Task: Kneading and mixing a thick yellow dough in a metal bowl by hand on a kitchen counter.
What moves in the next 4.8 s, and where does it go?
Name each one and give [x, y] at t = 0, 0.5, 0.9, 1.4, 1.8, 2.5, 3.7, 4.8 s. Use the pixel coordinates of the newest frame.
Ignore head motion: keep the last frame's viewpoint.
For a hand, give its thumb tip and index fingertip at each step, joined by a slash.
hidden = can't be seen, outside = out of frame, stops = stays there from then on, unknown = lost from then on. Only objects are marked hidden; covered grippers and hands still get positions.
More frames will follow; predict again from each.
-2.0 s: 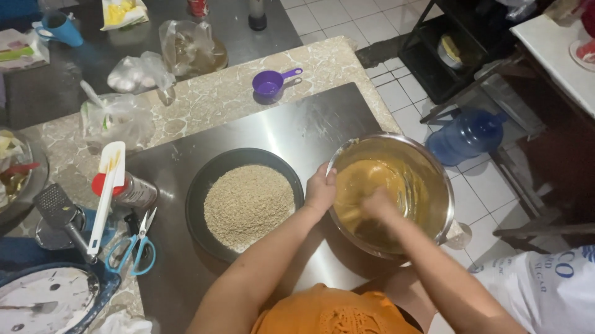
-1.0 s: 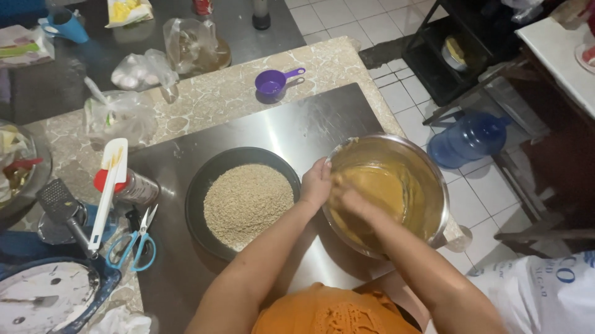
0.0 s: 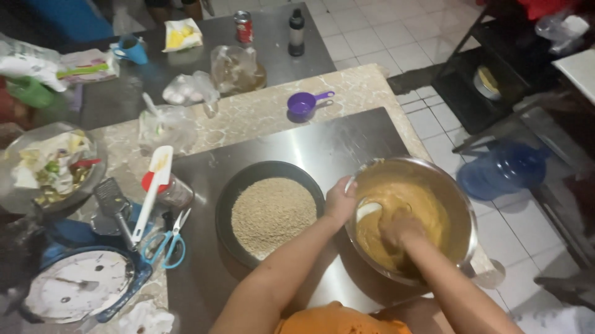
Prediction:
right hand: [378, 228]/[392, 227] [358, 229]/[361, 230] [362, 219]/[362, 217] [364, 205]/[369, 207] [378, 202]/[380, 206] [361, 220]/[369, 226] [360, 224]/[357, 213] [362, 226]/[371, 225]

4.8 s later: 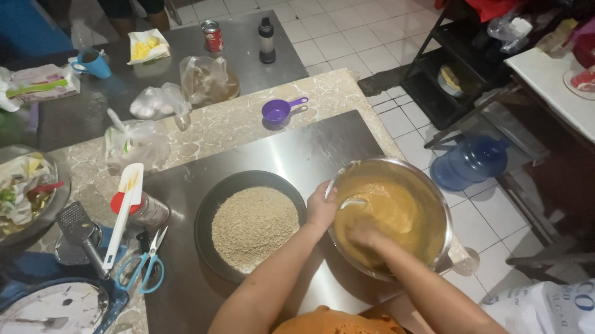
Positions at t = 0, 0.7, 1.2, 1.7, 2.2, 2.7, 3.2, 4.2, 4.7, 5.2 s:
thick yellow dough: [378, 217] [375, 224] [372, 224] [371, 217] [372, 215] [377, 214] [382, 216] [376, 224] [376, 219] [368, 238]
left hand: [334, 189]/[331, 183] [334, 191]/[330, 184] [334, 190]/[332, 184] [335, 190]/[332, 184] [330, 187]/[328, 184] [336, 187]/[329, 182] [332, 193]/[329, 185] [324, 196]/[323, 190] [320, 205]/[316, 197] [328, 195]/[326, 187]
right hand: [344, 229]/[353, 226] [369, 206]/[378, 206] [377, 210]/[387, 206] [342, 231]/[352, 228] [341, 197]/[342, 190] [344, 210]/[345, 203] [345, 238]/[357, 227] [350, 198]/[346, 197] [337, 224]/[330, 221] [368, 210]/[368, 201]

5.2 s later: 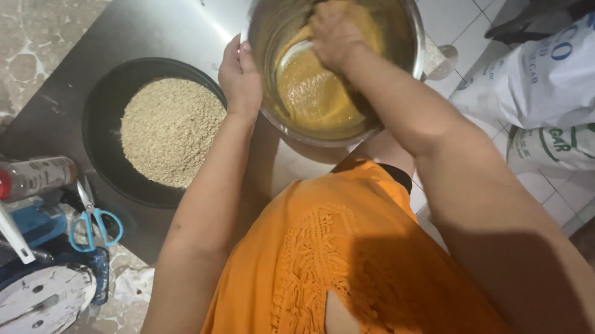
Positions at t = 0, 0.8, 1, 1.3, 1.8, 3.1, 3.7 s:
thick yellow dough: [325, 79] [314, 78] [317, 72] [313, 68] [323, 56] [320, 67] [316, 74]
left hand: [245, 45]/[242, 34] [245, 45]/[246, 33] [247, 47]/[243, 35] [246, 46]/[242, 34] [248, 45]/[245, 32] [147, 188]/[117, 192] [192, 182]/[186, 181]
right hand: [315, 42]/[312, 27] [296, 53]/[307, 38] [329, 70]/[352, 80] [304, 80]/[316, 92] [286, 103]/[297, 108] [319, 45]/[317, 56] [322, 84]/[324, 80]

